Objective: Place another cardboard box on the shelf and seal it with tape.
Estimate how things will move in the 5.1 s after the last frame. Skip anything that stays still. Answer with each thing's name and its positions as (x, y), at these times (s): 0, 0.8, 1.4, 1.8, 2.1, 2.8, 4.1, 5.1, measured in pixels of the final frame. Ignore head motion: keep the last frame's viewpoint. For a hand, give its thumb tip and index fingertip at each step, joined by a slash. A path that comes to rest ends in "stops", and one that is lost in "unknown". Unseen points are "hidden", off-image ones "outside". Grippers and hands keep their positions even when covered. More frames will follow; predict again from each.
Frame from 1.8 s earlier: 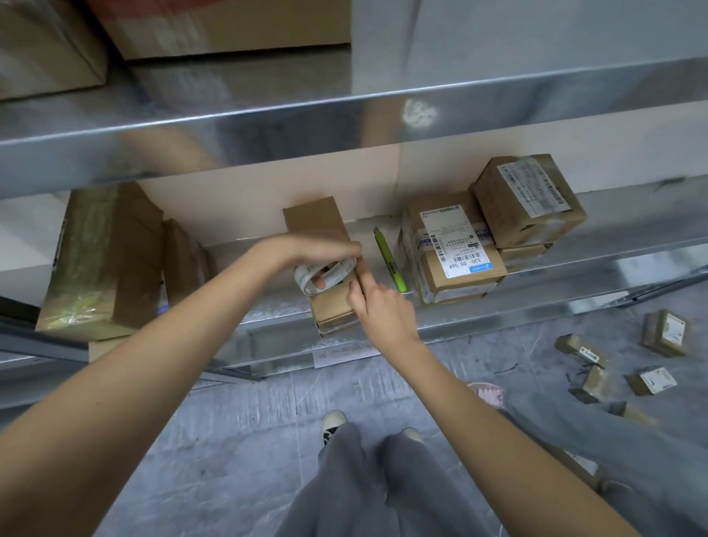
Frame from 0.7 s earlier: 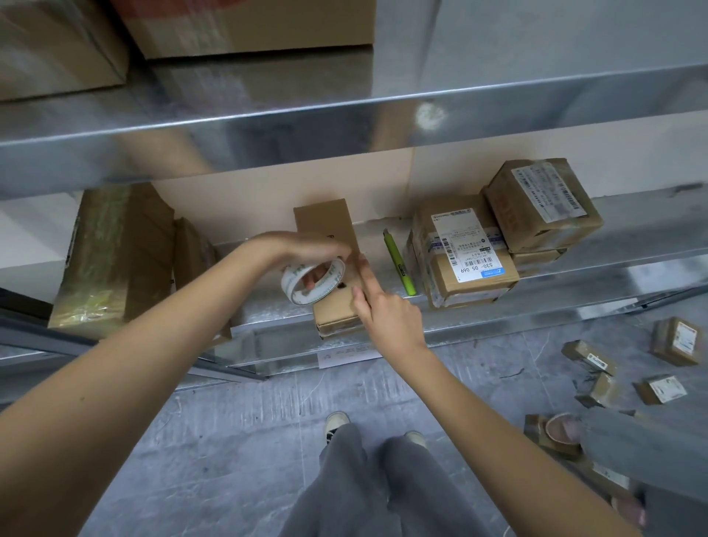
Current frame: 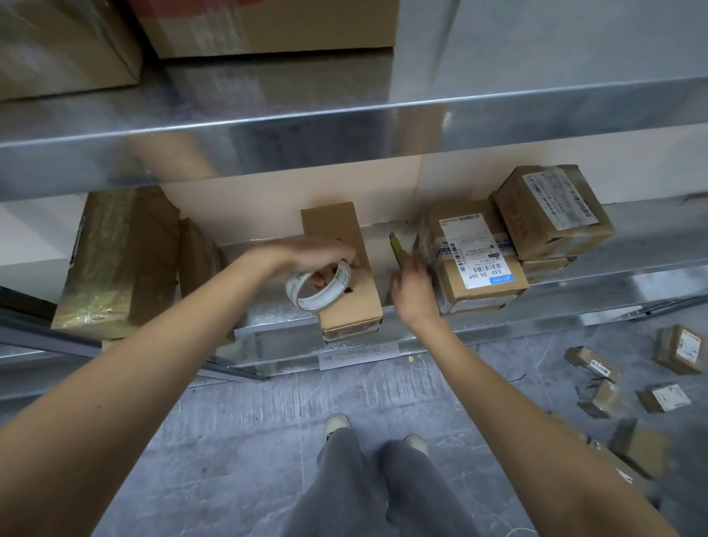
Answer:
brown cardboard box with black logo: (343, 269) (343, 269) (343, 269) (343, 269) (343, 269) (343, 269) (322, 273) (334, 277)
roll of clear tape: (319, 285) (316, 285) (313, 286) (311, 285) (309, 285) (300, 286) hidden (246, 296)
green utility knife: (399, 255) (396, 277) (379, 286) (378, 292) (383, 288) (425, 258) (395, 270) (395, 270)
left hand: (349, 262)/(350, 279) (348, 260)/(342, 273) (348, 262)/(347, 281) (345, 260)/(345, 279) (344, 261)/(339, 274) (338, 257)/(339, 274) (262, 261)/(244, 224) (314, 261)/(311, 243)
right hand: (402, 272)/(398, 237) (407, 277)/(393, 268) (390, 284)/(373, 275) (388, 293)/(372, 280) (401, 290)/(382, 279) (430, 273)/(430, 254) (348, 327)/(372, 242) (336, 264)/(349, 229)

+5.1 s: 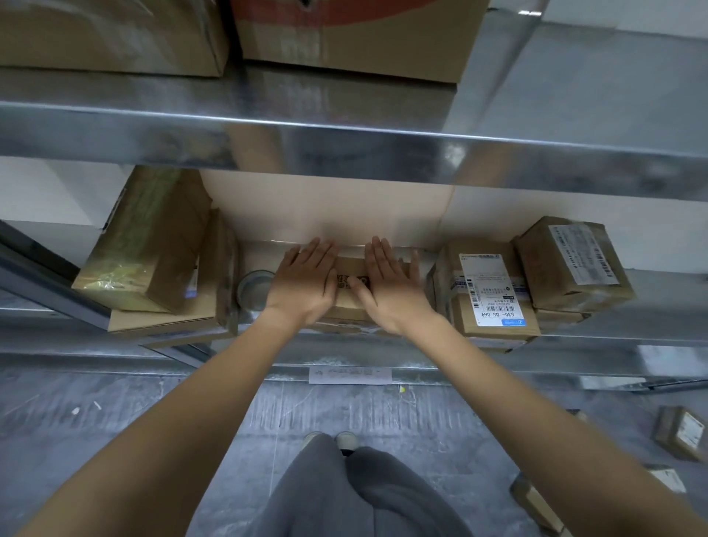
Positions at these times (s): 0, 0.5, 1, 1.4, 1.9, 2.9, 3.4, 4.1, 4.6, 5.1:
brown cardboard box with black logo: (347, 290) (353, 294) (354, 300) (348, 319) (347, 314) (345, 311) (354, 297) (352, 287) (352, 298) (353, 293)
left hand: (331, 271)/(330, 254) (335, 270)/(334, 245) (357, 317)/(358, 272) (343, 289)/(334, 269) (345, 302)/(343, 275) (351, 353)/(345, 288) (361, 286)/(364, 263) (348, 258)/(343, 232) (348, 290)/(358, 264) (338, 256)/(342, 238)
right hand: (352, 278)/(370, 247) (352, 346)/(370, 295) (396, 304)/(410, 279) (398, 296)/(400, 303) (362, 281)/(370, 258) (384, 343)/(417, 307) (401, 291)/(414, 285) (372, 322)/(378, 277) (403, 286)/(412, 262) (370, 273)/(384, 245)

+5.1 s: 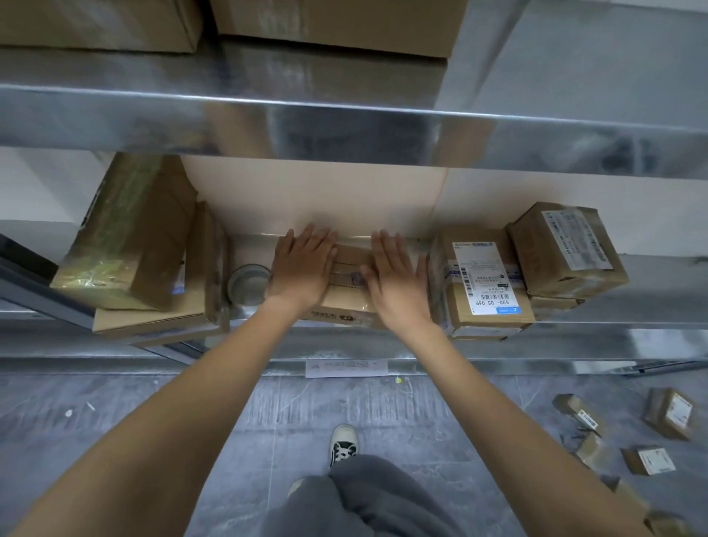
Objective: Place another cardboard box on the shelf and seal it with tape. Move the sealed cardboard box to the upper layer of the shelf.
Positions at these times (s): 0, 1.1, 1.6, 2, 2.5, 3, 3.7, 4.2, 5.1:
brown cardboard box with black logo: (346, 286) (336, 295) (332, 329) (305, 408) hidden hidden hidden hidden hidden
long cardboard box wrapped in yellowish tape: (127, 234) (127, 234) (127, 234) (127, 234) (127, 234) (127, 234) (127, 234) (127, 234) (154, 239)
left hand: (330, 248)/(334, 230) (261, 268)/(277, 263) (192, 264)/(233, 246) unknown
right hand: (363, 264)/(377, 236) (401, 285)/(410, 277) (461, 313)/(450, 294) unknown

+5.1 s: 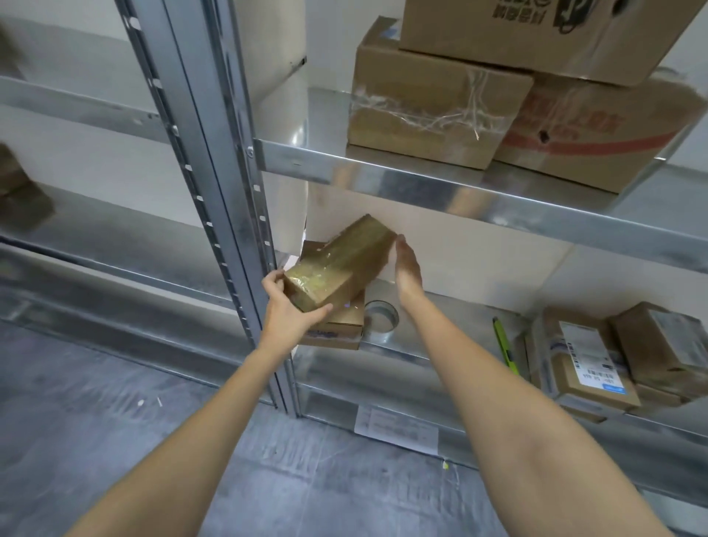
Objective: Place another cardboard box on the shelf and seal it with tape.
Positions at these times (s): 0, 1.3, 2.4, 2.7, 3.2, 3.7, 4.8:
roll of clear tape: (379, 319) (379, 319) (379, 319) (379, 319) (379, 319) (380, 322) (449, 367)
long cardboard box wrapped in yellowish tape: (340, 264) (466, 340) (458, 333) (470, 351) (472, 333) (472, 334) (485, 333)
left hand: (333, 304)/(285, 271) (420, 311)/(406, 322) (415, 317)/(405, 308) (426, 311)/(425, 309) (425, 325)/(420, 322) (384, 342)/(388, 326) (459, 367)/(461, 378)
right hand: (402, 237)/(397, 242) (524, 337)/(521, 339) (510, 351)/(515, 339) (501, 378)/(513, 366) (510, 337)/(532, 327) (516, 334)/(542, 316) (446, 344)/(444, 343)

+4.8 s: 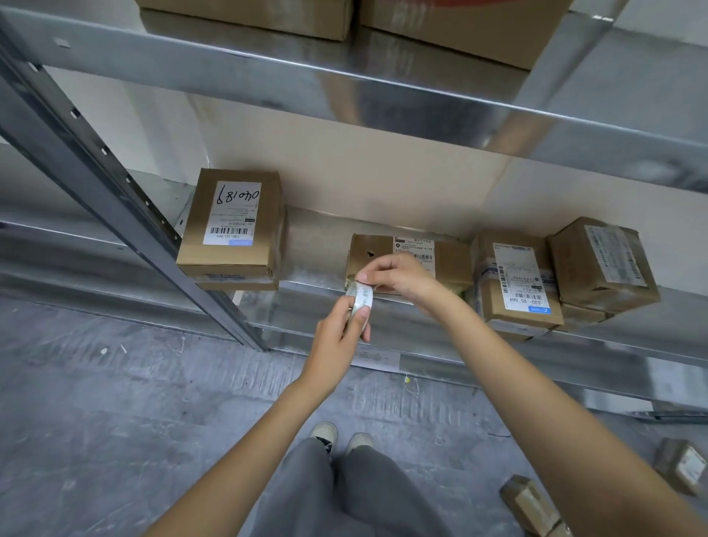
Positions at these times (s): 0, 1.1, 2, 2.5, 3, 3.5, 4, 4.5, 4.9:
roll of clear tape: (360, 304) (382, 322) (368, 312) (363, 312) (362, 313) (365, 316) (365, 314) (337, 245) (381, 238)
long cardboard box wrapped in yellowish tape: (409, 266) (409, 266) (409, 266) (403, 268) (405, 266) (410, 271) (412, 272) (374, 293) (384, 288)
left hand: (365, 306)/(368, 317) (391, 286)/(388, 293) (371, 280)/(374, 292) (370, 277)/(371, 288) (367, 275)/(373, 290) (356, 266)/(375, 298) (357, 266)/(373, 301) (339, 245)/(336, 244) (358, 243)/(360, 244)
right hand: (359, 280)/(356, 279) (378, 229)/(377, 225) (368, 231)/(367, 226) (369, 237)/(376, 239) (374, 231)/(371, 224) (372, 282)/(365, 258) (383, 294)/(371, 248) (361, 267)/(373, 244) (386, 254)/(394, 236)

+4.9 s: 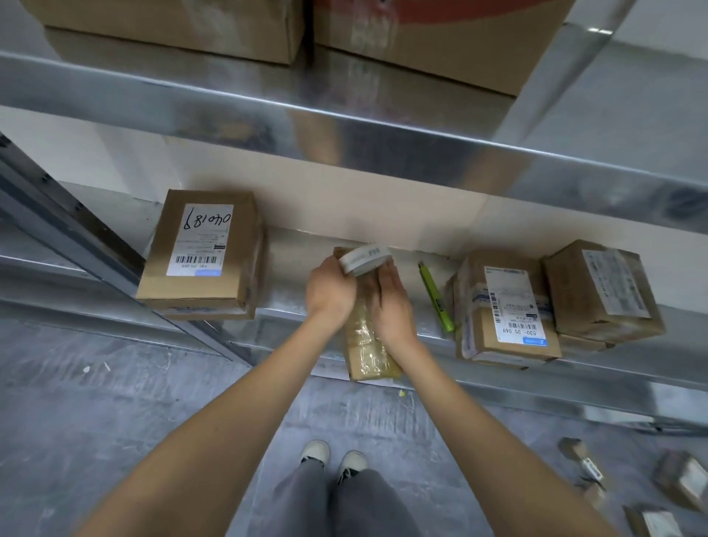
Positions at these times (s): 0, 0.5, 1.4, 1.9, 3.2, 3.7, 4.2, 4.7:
roll of clear tape: (365, 261) (335, 251) (305, 275) (302, 279) (326, 263) (318, 272) (348, 266) (351, 266)
left hand: (339, 269)/(342, 269) (323, 259)/(327, 263) (296, 284)/(303, 290) (318, 285)/(324, 283) (307, 265)/(309, 261) (333, 275)/(339, 280) (321, 263)/(330, 258) (319, 271)/(332, 257)
right hand: (370, 280)/(379, 259) (373, 278)/(376, 248) (335, 293)/(357, 253) (337, 296)/(334, 256) (367, 281)/(392, 254) (345, 294)/(367, 253) (376, 288)/(383, 259) (362, 290)/(380, 261)

